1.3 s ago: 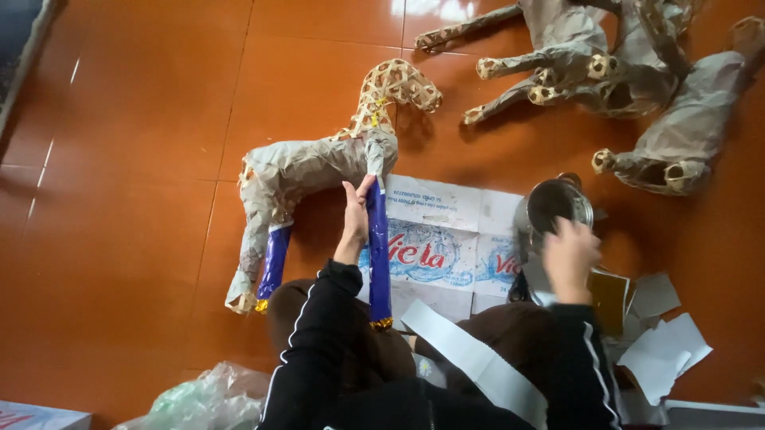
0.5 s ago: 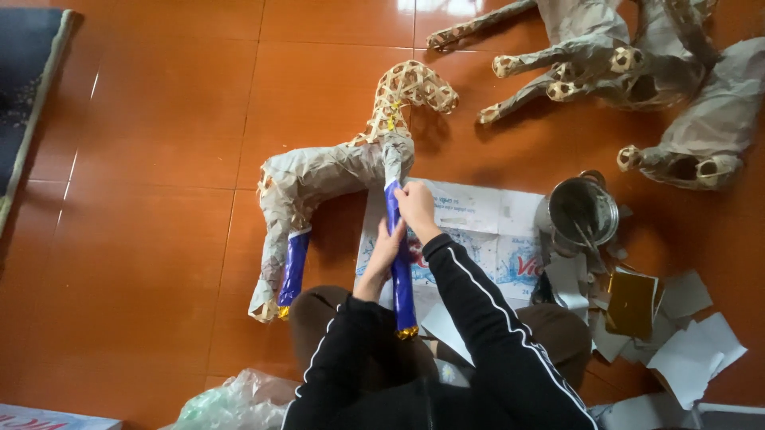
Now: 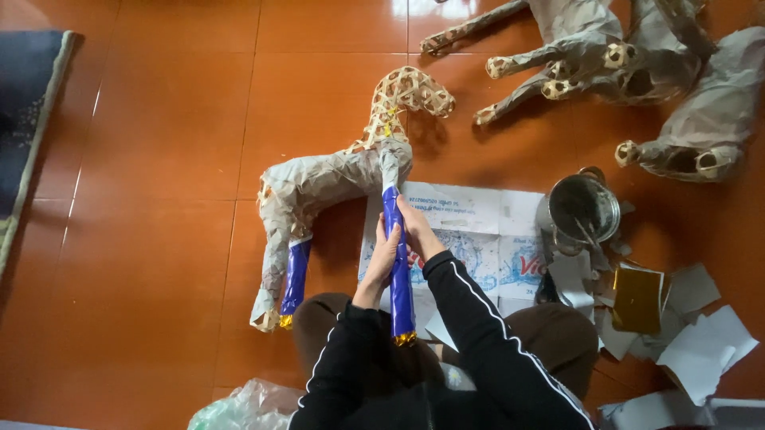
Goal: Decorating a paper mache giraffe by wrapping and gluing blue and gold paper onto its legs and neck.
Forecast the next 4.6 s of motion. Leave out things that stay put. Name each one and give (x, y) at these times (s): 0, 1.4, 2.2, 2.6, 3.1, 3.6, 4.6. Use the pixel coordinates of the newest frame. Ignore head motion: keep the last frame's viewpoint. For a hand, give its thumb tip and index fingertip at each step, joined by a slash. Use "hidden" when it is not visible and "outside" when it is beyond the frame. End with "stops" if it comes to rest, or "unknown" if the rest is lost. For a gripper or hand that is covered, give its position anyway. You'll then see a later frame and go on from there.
paper mache giraffe with blue legs: (341, 177) (354, 169) (408, 155) stops
gold foil sheet with white back: hidden hidden (642, 292) (640, 285) (642, 298) (644, 307) (429, 300)
white-backed foil sheets: hidden hidden hidden hidden hidden (648, 309) (415, 301)
left hand: (397, 221)/(381, 216) (250, 301)/(261, 296) (376, 323)/(370, 301) (373, 309)/(380, 294) (380, 310)/(389, 299) (395, 314)/(401, 300) (407, 304)/(406, 296)
right hand: (389, 191)/(387, 211) (431, 311)/(405, 328) (602, 307)/(603, 309) (606, 305)/(625, 295) (618, 308)/(616, 315) (649, 329)/(648, 326) (445, 308)/(451, 303)

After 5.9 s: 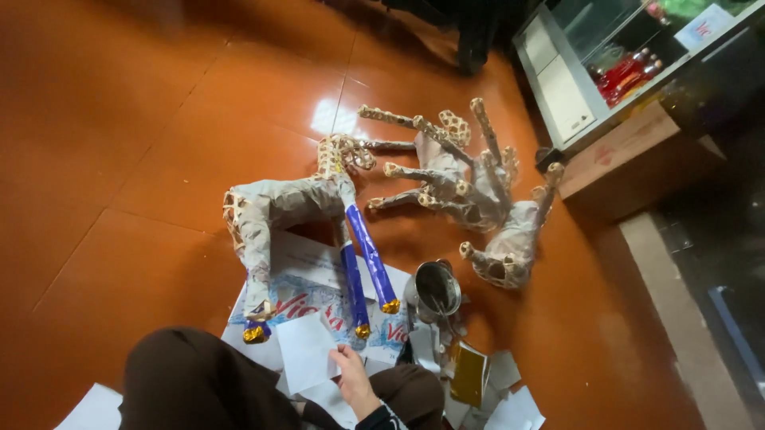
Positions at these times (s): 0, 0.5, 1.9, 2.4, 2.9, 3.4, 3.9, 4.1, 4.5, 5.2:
paper mache giraffe with blue legs: (299, 203) (299, 203) (290, 208) (291, 208) (292, 209) stops
gold foil sheet with white back: (307, 351) (256, 352) (226, 327) (228, 308) (229, 306) (231, 316) (231, 321) (233, 323) (241, 332) (245, 328)
white-backed foil sheets: (92, 336) (13, 367) (50, 362) stops
right hand: (333, 352)/(330, 346) (281, 351)/(277, 351) (266, 327)/(275, 299) (241, 299)/(246, 300) (240, 292)/(244, 293) (238, 297)/(247, 294) (238, 299)/(246, 296) (236, 303)/(243, 297) (238, 302)/(243, 299) (249, 332)/(256, 330)

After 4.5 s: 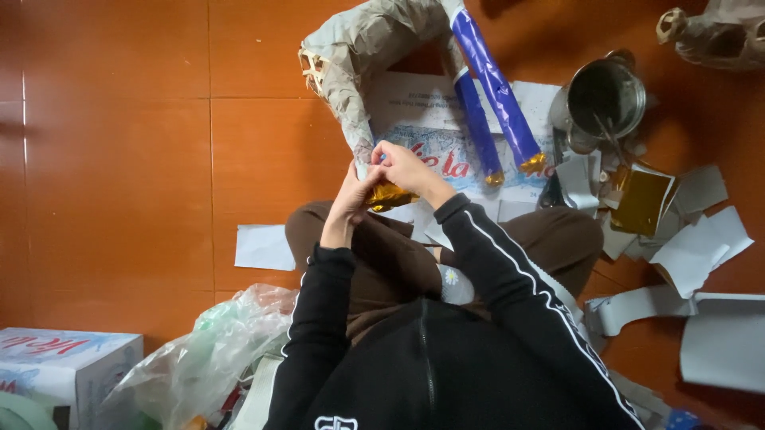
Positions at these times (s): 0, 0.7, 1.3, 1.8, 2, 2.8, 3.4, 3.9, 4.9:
paper mache giraffe with blue legs: (382, 36) (385, 32) (389, 31) (392, 31) (389, 24) (403, 22) (411, 10) (386, 16) (377, 16)
long blue paper strip with white back: hidden hidden hidden hidden hidden (537, 215) (564, 143) (551, 180) (439, 165)
left hand: (385, 168)/(366, 153) (390, 171)/(373, 159) (389, 168)/(376, 157) (394, 171)/(378, 158) (387, 171)/(374, 161) (377, 166)/(369, 164) (379, 176)/(376, 172) (381, 162)/(372, 159) (374, 167)/(364, 164)
right hand: (370, 171)/(373, 165) (394, 197)/(400, 191) (395, 183)/(399, 163) (385, 177)/(386, 173) (395, 173)/(390, 163) (545, 174)/(541, 178) (579, 92)/(589, 74) (538, 152)/(532, 136) (408, 164)/(400, 195)

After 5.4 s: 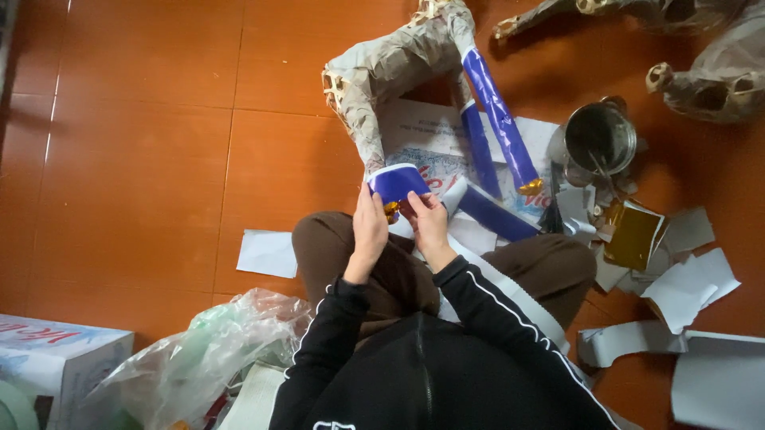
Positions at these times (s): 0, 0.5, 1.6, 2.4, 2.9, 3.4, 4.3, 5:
gold foil sheet with white back: (392, 209) (398, 207) (392, 214) (383, 222) (383, 219) (390, 219) (397, 227) (384, 229)
long blue paper strip with white back: (436, 201) (437, 201) (443, 217) (306, 158) (417, 172) (440, 160) (406, 186) (326, 98)
left hand: (376, 192)/(365, 182) (397, 187)/(375, 176) (367, 185)/(380, 193) (321, 144)/(274, 129) (377, 185)/(344, 175) (392, 190)/(377, 188) (408, 206)/(368, 177) (369, 111)/(375, 81)
right hand: (408, 188)/(413, 196) (409, 192)/(414, 199) (371, 187)/(377, 185) (362, 204)/(385, 159) (384, 171)/(391, 183) (478, 160)/(469, 153) (380, 164)/(378, 183) (352, 197)/(374, 164)

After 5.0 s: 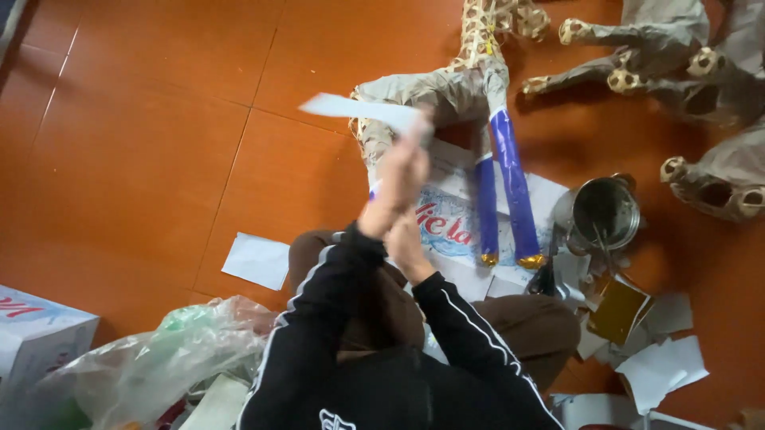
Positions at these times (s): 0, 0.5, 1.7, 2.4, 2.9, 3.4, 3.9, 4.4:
paper mache giraffe with blue legs: (428, 98) (425, 102) (436, 99) (426, 99) (430, 98) (436, 103) (441, 94) (456, 97)
long blue paper strip with white back: (377, 116) (441, 194) (350, 178) (422, 174) (403, 184) (371, 198) (391, 188) (403, 188)
left hand: (415, 137)/(426, 112) (410, 207)/(381, 183) (345, 171)/(298, 150) (401, 185)/(370, 164) (404, 194)/(369, 165) (388, 193)/(341, 177) (384, 147)/(355, 115) (391, 149)/(382, 114)
right hand: (370, 213)/(398, 186) (406, 197)/(404, 208) (376, 186)/(381, 178) (408, 176)/(406, 188) (410, 183)/(403, 180) (393, 144)/(384, 178) (423, 207)/(429, 188) (603, 243)/(604, 246)

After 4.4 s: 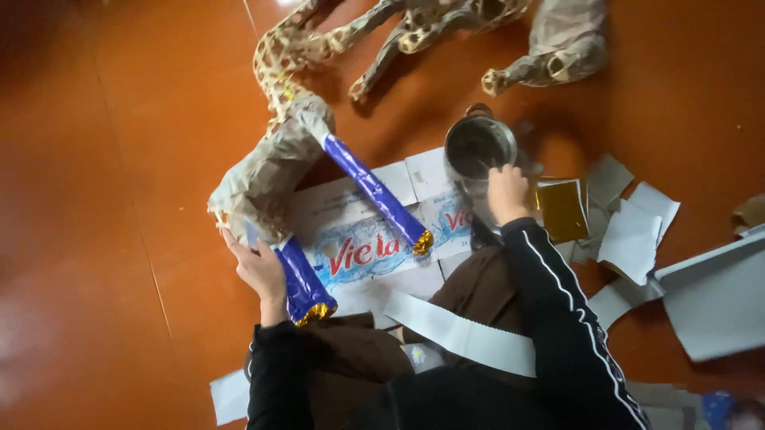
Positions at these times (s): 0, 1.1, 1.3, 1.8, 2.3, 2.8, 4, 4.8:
paper mache giraffe with blue legs: (275, 167) (274, 177) (266, 177) (272, 176) (266, 179) (264, 175) (261, 182) (275, 179)
gold foil sheet with white back: (314, 314) (313, 318) (310, 318) (327, 318) (324, 317) (322, 314) (314, 319) (330, 317)
thin glue brush: (493, 170) (455, 204) (457, 211) (311, 248) (276, 255) (317, 263) (469, 190) (469, 190)
left hand: (258, 241)/(222, 226) (262, 243)/(255, 225) (257, 249)/(249, 233) (253, 249)/(252, 238) (279, 259)/(254, 236) (277, 261)/(251, 238) (235, 253)/(242, 239) (298, 250)/(277, 251)
right hand: (491, 178)/(494, 178) (456, 214)/(453, 214) (461, 213)/(458, 213) (330, 257)/(313, 248) (313, 254)/(298, 252) (334, 269)/(321, 262) (282, 239)/(290, 240) (304, 234)/(308, 213)

